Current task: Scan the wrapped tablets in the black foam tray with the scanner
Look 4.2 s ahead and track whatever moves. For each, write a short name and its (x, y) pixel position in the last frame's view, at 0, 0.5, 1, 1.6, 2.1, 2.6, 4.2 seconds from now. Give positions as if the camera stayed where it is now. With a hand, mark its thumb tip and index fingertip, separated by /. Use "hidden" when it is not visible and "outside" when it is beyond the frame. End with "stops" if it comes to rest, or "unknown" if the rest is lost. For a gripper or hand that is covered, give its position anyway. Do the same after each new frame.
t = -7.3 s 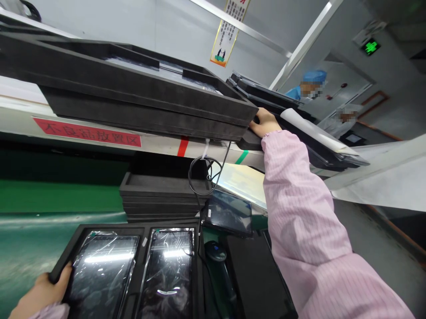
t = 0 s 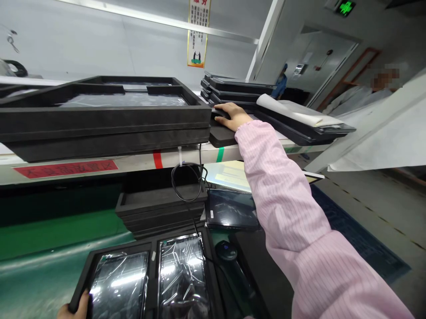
handheld barcode scanner: (230, 261) (230, 261) (230, 261) (230, 261) (230, 261) (230, 261) outside
black foam tray with two wrapped tablets: hidden hidden (153, 285) (151, 293) (151, 293) (152, 292) (152, 303)
right hand: (216, 119)/(214, 107) (217, 119)/(214, 107) (221, 120)/(217, 108) (222, 119)/(219, 108) (222, 120)/(218, 109) (222, 119)/(219, 109) outside

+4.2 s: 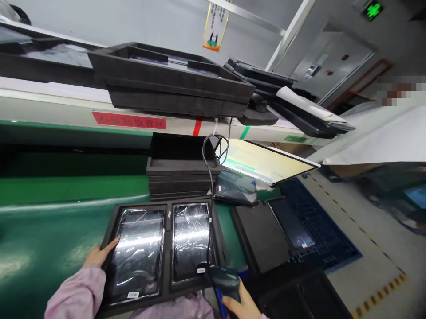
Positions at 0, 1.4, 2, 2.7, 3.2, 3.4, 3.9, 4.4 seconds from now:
handheld barcode scanner: (225, 282) (160, 298) (160, 306) (164, 304) (163, 302) (160, 304) (158, 309) (208, 311)
left hand: (118, 236)/(113, 246) (118, 234)/(113, 244) (116, 235)/(111, 244) (117, 234)/(110, 246) (117, 235)/(110, 247) (117, 235)/(110, 246) (116, 235)/(110, 245) (118, 240)/(106, 235)
right hand: (223, 296)/(227, 275) (154, 299)/(158, 278) (156, 304)/(159, 291) (157, 300)/(163, 288) (157, 304)/(162, 285) (156, 305)/(162, 287) (151, 304)/(158, 291) (202, 316)/(209, 287)

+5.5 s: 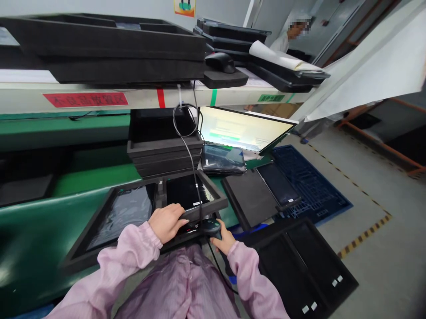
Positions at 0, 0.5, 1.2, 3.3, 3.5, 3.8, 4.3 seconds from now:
handheld barcode scanner: (213, 230) (232, 234) (215, 222) (213, 208) (213, 209) (218, 205) (220, 188)
black foam tray with two wrapped tablets: (158, 209) (162, 216) hidden (173, 214) stops
wrapped tablet with two white labels: hidden hidden (56, 247) (66, 250) (64, 244) (94, 236) (151, 222)
left hand: (188, 219)/(182, 219) (189, 233)/(185, 234) unknown
right hand: (213, 238)/(216, 220) (226, 234)/(230, 224) (213, 221)/(214, 219) (211, 211)/(214, 212) (210, 212)/(214, 213) (215, 208)/(219, 206) (216, 190)/(220, 190)

